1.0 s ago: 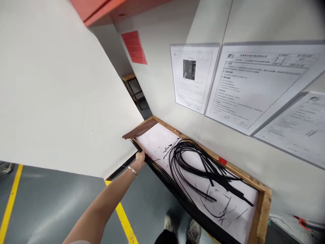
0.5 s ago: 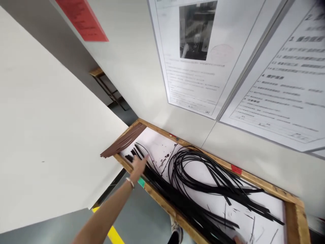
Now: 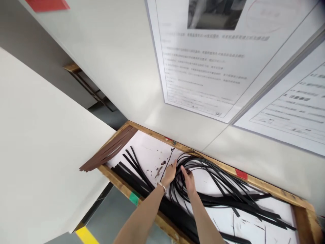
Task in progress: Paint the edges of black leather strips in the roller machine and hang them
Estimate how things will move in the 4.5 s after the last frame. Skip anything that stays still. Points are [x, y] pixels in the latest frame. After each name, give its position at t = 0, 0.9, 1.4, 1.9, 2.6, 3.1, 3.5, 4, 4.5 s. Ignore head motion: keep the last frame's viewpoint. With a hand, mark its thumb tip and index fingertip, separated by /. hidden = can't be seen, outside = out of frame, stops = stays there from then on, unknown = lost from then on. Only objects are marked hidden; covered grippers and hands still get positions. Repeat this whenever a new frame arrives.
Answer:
large bundle of black leather strips: [203, 182] outside hidden hidden hidden hidden hidden hidden hidden

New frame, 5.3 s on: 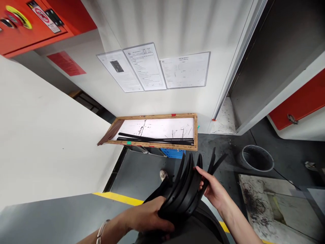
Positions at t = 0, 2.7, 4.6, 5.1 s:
large bundle of black leather strips: [180, 200] [189, 222] [169, 178] [165, 200]
left hand: [174, 235]/[171, 232] outside [148, 144]/[161, 141] [135, 163]/[161, 139]
right hand: [196, 167]/[195, 173] [204, 186]/[198, 184] unknown

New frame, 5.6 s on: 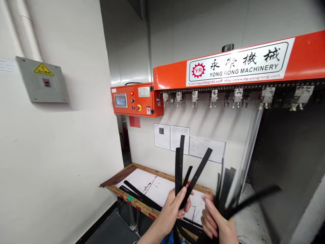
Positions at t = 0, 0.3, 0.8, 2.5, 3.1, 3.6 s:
large bundle of black leather strips: [201, 220] [200, 210] [220, 232] [211, 213] [220, 224] [220, 203]
left hand: [186, 187]/[192, 195] [192, 194]/[195, 214] [189, 151]/[192, 160] unknown
right hand: [203, 200]/[199, 197] [192, 182]/[199, 194] [234, 181]/[229, 182] [197, 225]/[195, 223] [211, 207]/[208, 200] [207, 187]/[212, 176]

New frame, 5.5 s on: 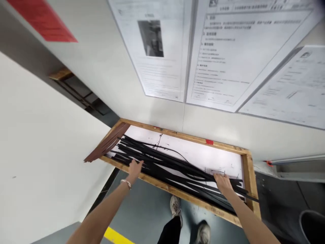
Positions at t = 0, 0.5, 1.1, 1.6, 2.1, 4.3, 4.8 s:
large bundle of black leather strips: [180, 167] [173, 155] [183, 158] [181, 158] [177, 161] hidden hidden
right hand: [220, 180]/[213, 175] [234, 181]/[239, 174] [241, 189]/[240, 181] [248, 228]/[246, 219] [237, 181]/[239, 178] unknown

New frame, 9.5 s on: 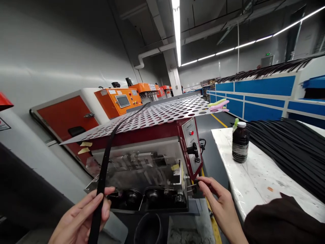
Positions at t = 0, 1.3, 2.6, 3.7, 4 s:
single black leather strip with holes: [106, 159] [110, 167] stops
left hand: [106, 196]/[110, 190] [108, 193]/[120, 189] stops
right hand: [201, 185]/[196, 181] [194, 192]/[198, 208] [194, 191]/[200, 208] [194, 191]/[199, 206] [195, 191]/[198, 206]

